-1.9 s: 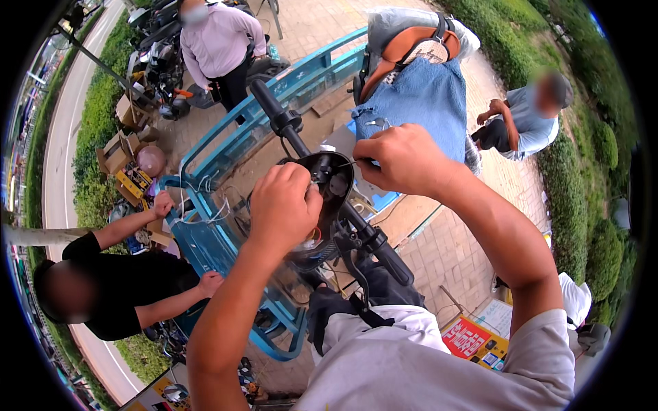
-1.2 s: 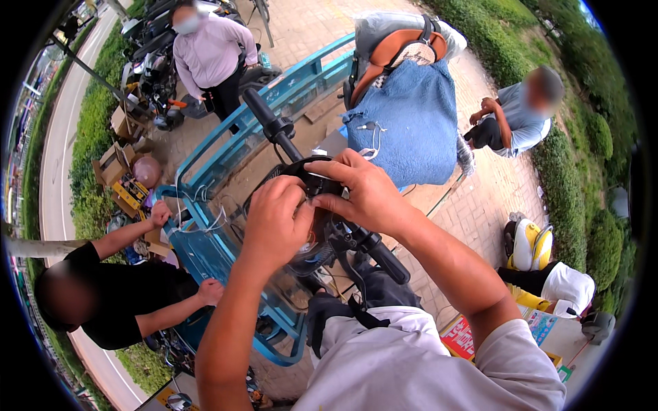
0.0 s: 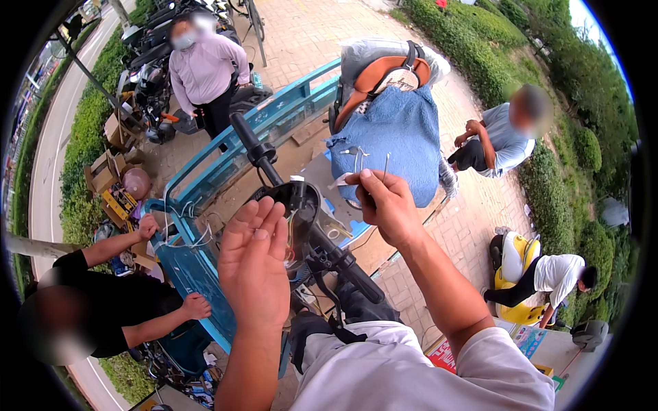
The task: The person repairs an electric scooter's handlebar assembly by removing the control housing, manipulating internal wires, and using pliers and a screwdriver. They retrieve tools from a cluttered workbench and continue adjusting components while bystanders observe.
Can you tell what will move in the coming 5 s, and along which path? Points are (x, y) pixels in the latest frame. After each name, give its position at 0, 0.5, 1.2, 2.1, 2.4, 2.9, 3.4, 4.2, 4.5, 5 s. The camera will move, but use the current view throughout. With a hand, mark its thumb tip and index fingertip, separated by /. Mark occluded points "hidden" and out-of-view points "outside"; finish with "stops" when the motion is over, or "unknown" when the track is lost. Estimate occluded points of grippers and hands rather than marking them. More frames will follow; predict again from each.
small black-handled screwdriver: (386, 170) (383, 161) (382, 156) hidden hidden hidden hidden hidden hidden hidden
left hand: (260, 232)/(256, 202) (385, 270)/(391, 241) (265, 381)/(256, 373) (256, 352)/(244, 356) (254, 360)/(241, 360) (268, 356)/(262, 357) (358, 397)/(360, 393) outside outside outside
right hand: (362, 174)/(347, 188) (395, 206)/(384, 205) (399, 155)/(403, 159) (354, 269)/(357, 268) (341, 256)/(343, 253) (391, 367)/(392, 366) outside outside outside outside

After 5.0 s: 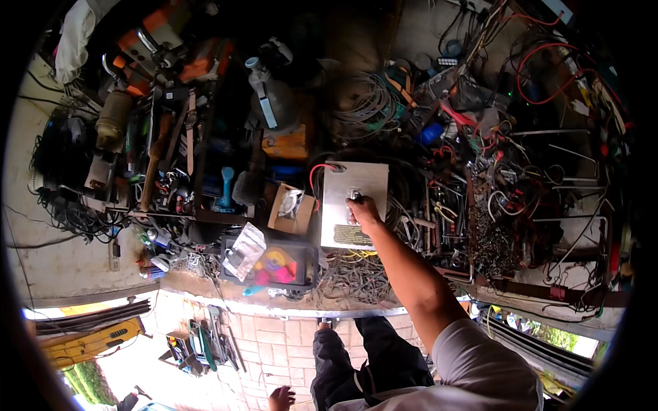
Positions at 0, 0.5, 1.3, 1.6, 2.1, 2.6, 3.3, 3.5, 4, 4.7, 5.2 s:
silver metal battery box with handle: (355, 204) (393, 247) (412, 361) (413, 369) (422, 348) (422, 330) (424, 333) (424, 333) (424, 333) (424, 333) hidden
yellow and black pliers: hidden hidden hidden hidden hidden hidden hidden hidden (431, 245) (432, 350) (462, 346)
left hand: (286, 387)/(289, 386) (296, 355)/(302, 355) (372, 278)/(382, 279) (402, 346)/(401, 346) (411, 355)/(409, 354) (407, 357)/(415, 345) (308, 359)/(306, 354) (276, 383)/(275, 382) (290, 360)/(290, 356) (596, 214)/(607, 188) (600, 193)/(602, 164)
right hand: (350, 199)/(355, 205) (397, 239)/(405, 252) (408, 376)/(403, 381) (418, 363)/(408, 374) (425, 343)/(417, 348) (430, 330)/(424, 332) (438, 223)/(443, 219) (453, 216)/(463, 210) (431, 241)/(434, 248) (438, 354)/(427, 344) (463, 348)/(455, 341)

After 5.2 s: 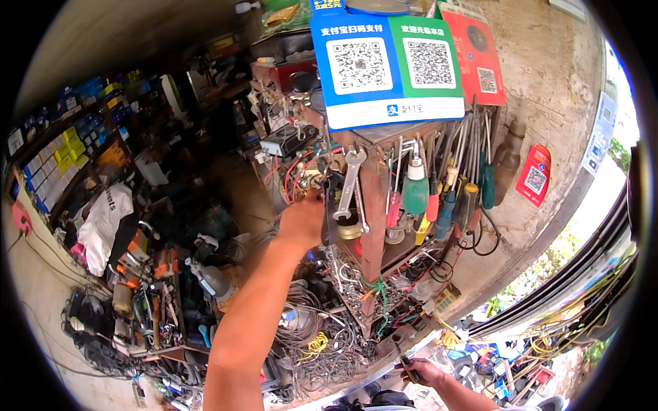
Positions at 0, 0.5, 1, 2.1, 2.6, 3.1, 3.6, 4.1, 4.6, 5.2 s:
left hand: (324, 227)/(322, 210) (346, 255)/(338, 244) (330, 253)/(316, 243) unknown

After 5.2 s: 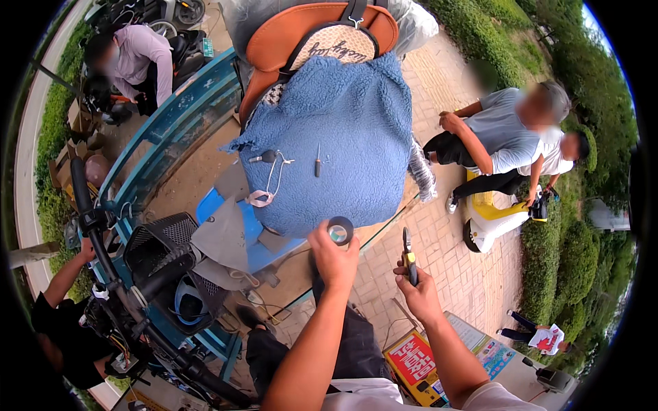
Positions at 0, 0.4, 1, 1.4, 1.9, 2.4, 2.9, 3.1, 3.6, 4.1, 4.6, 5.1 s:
black cylindrical switch with wires: (104, 311) (104, 311) (104, 311) (81, 316) (112, 395) (138, 397) (141, 401) (143, 401) (156, 393) (158, 400) stops
yellow and black pliers: (410, 258) (405, 249) (224, 285) (123, 317) (167, 383) (190, 399) (179, 406) (178, 402) (191, 392) (178, 388) (182, 388) (192, 386)
roll of black electrical tape: (339, 231) (304, 179) stops
left hand: (354, 239)/(326, 223) (317, 206)/(294, 188) (110, 358)/(94, 340) (86, 335)/(86, 309) (113, 403)/(104, 388) (148, 406)/(125, 399) (156, 406)/(131, 408) (158, 406)/(131, 407) (160, 397)/(150, 381) (165, 401)/(148, 385) stops
right hand: (398, 278)/(398, 275) (399, 270)/(396, 263) (234, 317)/(226, 307) (138, 351)/(139, 330) outside/(175, 402) outside/(200, 408) outside outside/(199, 408) outside/(208, 396) (200, 402)/(187, 384) (204, 403)/(196, 390) (215, 401)/(207, 391)

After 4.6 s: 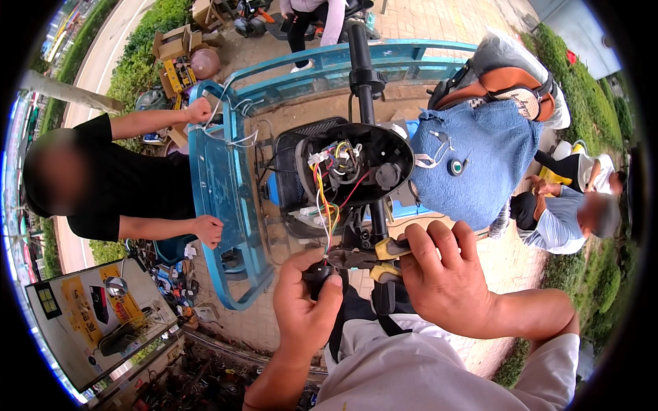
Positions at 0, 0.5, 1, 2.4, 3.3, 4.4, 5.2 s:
black cylindrical switch with wires: (320, 276) (323, 274) (313, 270) (315, 270) (319, 271) (306, 267) (317, 269)
yellow and black pliers: (383, 260) (386, 263) (383, 256) (383, 264) (388, 266) (478, 205) (480, 177)
left hand: (337, 279)/(321, 253) (335, 276)/(323, 251) (289, 250)/(301, 249) (332, 277)/(299, 235) (333, 280)/(326, 249) (322, 277)/(310, 249) (335, 275)/(320, 249)
right hand: (413, 275)/(419, 258) (411, 280)/(413, 267) (397, 294)/(386, 260) (416, 278)/(409, 264) (424, 283)/(411, 267) (473, 227)/(472, 227) (353, 245)/(354, 236)

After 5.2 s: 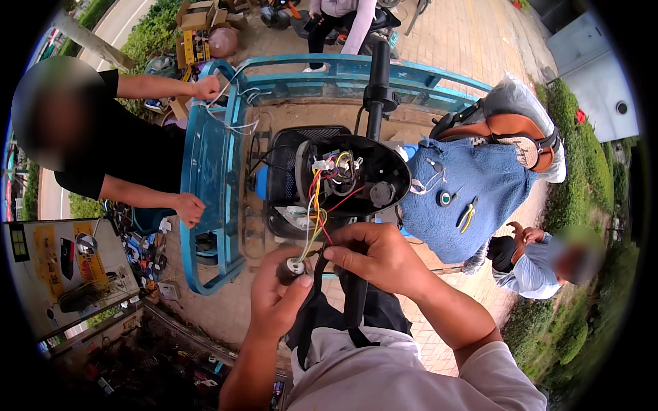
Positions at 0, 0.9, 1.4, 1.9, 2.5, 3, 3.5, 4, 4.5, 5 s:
black cylindrical switch with wires: (292, 270) (311, 268) (307, 268) (297, 266) (318, 272) (317, 264) (317, 264) (320, 264) (317, 267) (314, 269)
loose-ended red wire: (326, 232) (336, 239) (343, 237) (339, 228) (351, 226) (342, 216) (353, 214) (358, 223) (350, 221) (344, 219)
left hand: (309, 279)/(299, 251) (315, 280)/(317, 251) (319, 277)/(302, 252) (308, 276)/(299, 252) (330, 285)/(319, 258) (328, 275)/(320, 249) (330, 274)/(321, 250) (333, 277)/(323, 251) stops
right hand: (333, 253)/(334, 245) (328, 254)/(323, 254) (338, 253)/(332, 251) (335, 251)/(330, 247) (369, 254)/(363, 246) (353, 247)/(350, 239) (371, 245)/(368, 240) (368, 251)/(369, 242) (345, 268)/(337, 256) (338, 277)/(336, 259)

